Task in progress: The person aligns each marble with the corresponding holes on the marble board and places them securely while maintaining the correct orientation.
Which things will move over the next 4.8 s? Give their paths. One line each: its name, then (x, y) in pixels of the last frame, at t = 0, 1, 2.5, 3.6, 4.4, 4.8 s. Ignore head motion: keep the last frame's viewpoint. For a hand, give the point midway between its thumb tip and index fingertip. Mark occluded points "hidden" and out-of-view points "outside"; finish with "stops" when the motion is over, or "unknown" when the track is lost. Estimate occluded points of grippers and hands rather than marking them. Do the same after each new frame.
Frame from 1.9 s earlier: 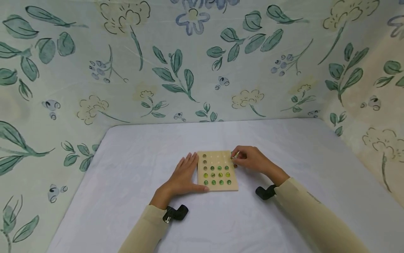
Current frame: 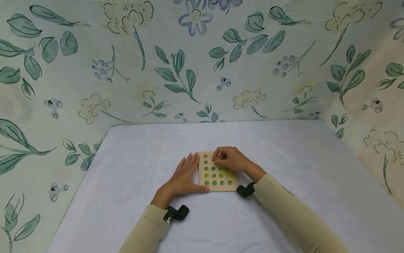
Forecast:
right hand: (216, 161) (216, 162) (239, 164) (241, 169) stops

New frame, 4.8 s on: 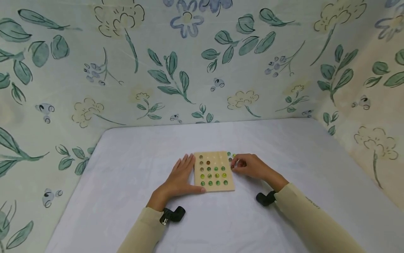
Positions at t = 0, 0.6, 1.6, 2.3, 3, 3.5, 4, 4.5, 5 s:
dark red glass marble: (232, 167) (231, 164) (223, 159) (217, 159) stops
right hand: (236, 169) (235, 167) (225, 161) (220, 161) (218, 162) (218, 162) (218, 161) (221, 160) (228, 159)

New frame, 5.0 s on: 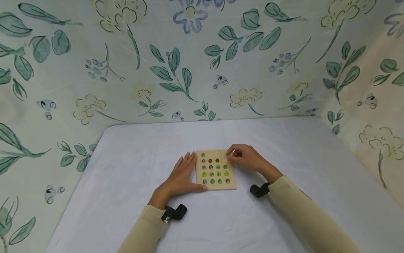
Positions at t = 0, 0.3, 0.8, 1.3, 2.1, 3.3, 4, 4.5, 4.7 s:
dark green glass marble: hidden hidden (233, 157) (233, 157) (233, 159) (233, 158) (229, 158) (225, 159) (225, 159)

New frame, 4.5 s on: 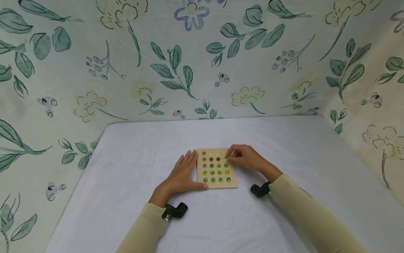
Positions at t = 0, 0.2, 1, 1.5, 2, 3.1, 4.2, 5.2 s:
lime green glass marble: hidden hidden hidden hidden hidden (237, 153) (238, 153) (226, 146)
right hand: (230, 159) (229, 159) (229, 160) (232, 156) (236, 154) (243, 153) (244, 154) (228, 147)

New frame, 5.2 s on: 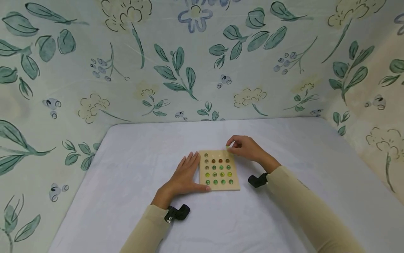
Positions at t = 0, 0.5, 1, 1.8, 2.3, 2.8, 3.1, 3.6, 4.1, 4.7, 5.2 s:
lime green glass marble: (228, 148) (220, 149) (216, 150) (213, 154) stops
right hand: (231, 149) (223, 150) (218, 151) (216, 155) (215, 155) (216, 155) (216, 154) (219, 152) (228, 150) (236, 152) (240, 153)

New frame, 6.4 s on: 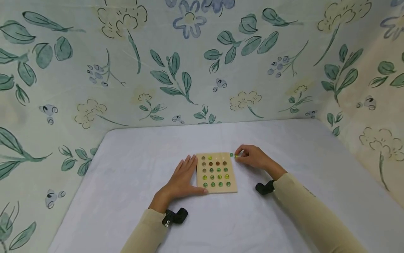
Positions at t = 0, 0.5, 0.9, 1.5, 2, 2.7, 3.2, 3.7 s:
yellow glass marble: (237, 156) (237, 156) (236, 155) (229, 153) (223, 154) (219, 155) stops
right hand: (240, 158) (240, 158) (239, 157) (232, 155) (226, 155) (221, 157) stops

